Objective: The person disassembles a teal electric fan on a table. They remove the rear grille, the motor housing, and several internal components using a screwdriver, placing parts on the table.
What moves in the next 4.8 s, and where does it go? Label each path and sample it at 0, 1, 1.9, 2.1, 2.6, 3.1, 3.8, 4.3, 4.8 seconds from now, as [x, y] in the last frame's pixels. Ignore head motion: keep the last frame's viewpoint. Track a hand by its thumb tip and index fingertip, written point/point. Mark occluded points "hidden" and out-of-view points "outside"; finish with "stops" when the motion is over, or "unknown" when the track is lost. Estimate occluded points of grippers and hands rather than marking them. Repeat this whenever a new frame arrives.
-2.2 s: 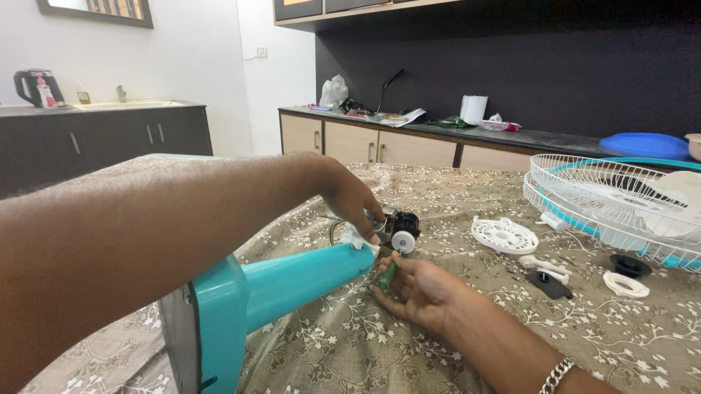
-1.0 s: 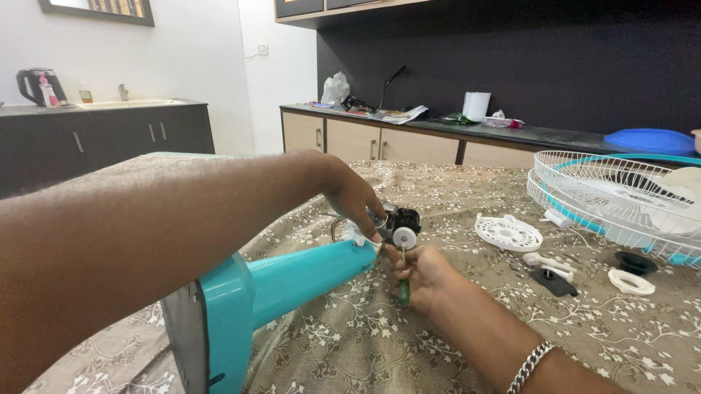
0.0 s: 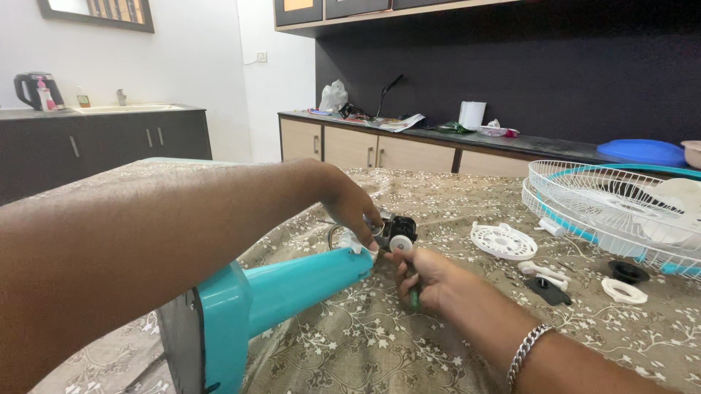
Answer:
teal fan stand with base: [243, 306] [243, 306] [243, 306] [243, 306] [243, 306] [228, 296] [212, 241] [225, 218] [230, 226]
fan motor with white gear: [394, 231] [394, 231] [394, 231] [394, 231] [394, 231] [394, 231] [391, 239] [413, 234] [422, 237]
green-handled screwdriver: [413, 287] [412, 288] [506, 262] [567, 258] [548, 266] [566, 278] [431, 247] [457, 238] [456, 252]
white wing knob with bolt: [353, 244] [353, 244] [353, 244] [353, 244] [353, 244] [353, 244] [322, 229] [340, 230] [331, 228]
left hand: [371, 253]/[376, 226] [371, 254]/[375, 226] [336, 173]/[348, 128] [315, 260]/[331, 221] [390, 284]/[391, 302] [342, 246]/[338, 258] [312, 237]/[315, 239] [323, 238]/[326, 236] [315, 236]/[328, 237]
right hand: [398, 252]/[389, 255] [397, 250]/[392, 252] [471, 215]/[467, 232] [506, 230]/[509, 232] [521, 275]/[525, 272] [518, 257]/[522, 264] [398, 257]/[409, 243] [419, 242]/[423, 238] [415, 253]/[420, 243]

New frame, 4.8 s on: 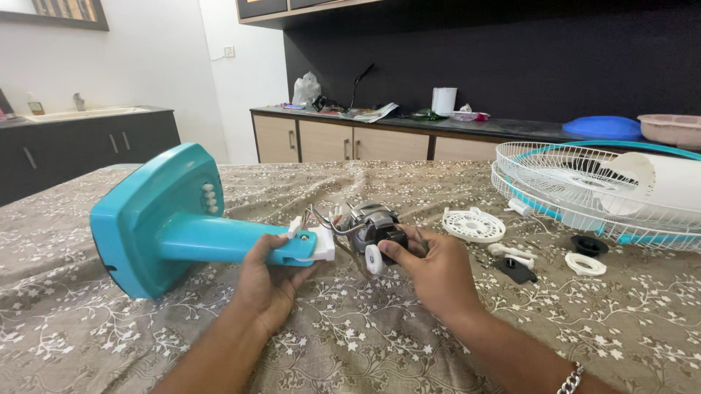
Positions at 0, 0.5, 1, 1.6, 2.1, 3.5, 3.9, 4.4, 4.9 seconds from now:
teal fan stand with base: [184, 234] [192, 234] [190, 238] [193, 232] [192, 227] [203, 229] [192, 234] [188, 225] [182, 237]
fan motor with white gear: [377, 231] [377, 245] [372, 250] stops
green-handled screwdriver: [422, 242] [427, 258] [457, 240] [425, 231] [412, 229] hidden hidden hidden hidden
white wing knob with bolt: [295, 228] [300, 234] [298, 240] [300, 238] [296, 237] [304, 236] [295, 246] [302, 248] [298, 244]
left hand: [281, 236]/[296, 236] [287, 240]/[299, 244] [228, 233]/[237, 247] [235, 226]/[238, 235] [235, 229]/[233, 231] [263, 235]/[270, 238] [274, 247]/[284, 238] [274, 241]/[281, 226] [260, 238]/[272, 231]
right hand: [381, 245]/[387, 235] [384, 260]/[393, 248] [426, 232]/[425, 247] [373, 201]/[381, 221] [364, 215]/[364, 229] [336, 210]/[361, 219] [294, 260]/[300, 247] [301, 265]/[304, 251] [298, 257]/[309, 237]

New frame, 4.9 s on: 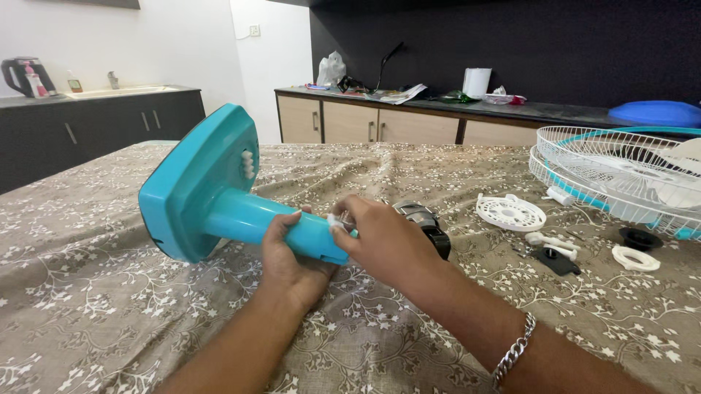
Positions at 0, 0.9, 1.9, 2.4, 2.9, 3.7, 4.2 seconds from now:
teal fan stand with base: [223, 210] [227, 205] [232, 202] [234, 198] [236, 198] [236, 195] [235, 202]
white wing knob with bolt: [338, 222] [337, 227] [345, 228] [350, 223] [347, 227] [351, 221] [371, 192]
left hand: [295, 216]/[306, 209] [300, 217]/[309, 206] [305, 216]/[314, 207] stops
right hand: [334, 236]/[345, 217] [339, 225]/[335, 202] [342, 242]/[347, 226] [341, 244]/[359, 218] [348, 238]/[350, 217] [339, 229]/[359, 215] [363, 203]/[367, 190]

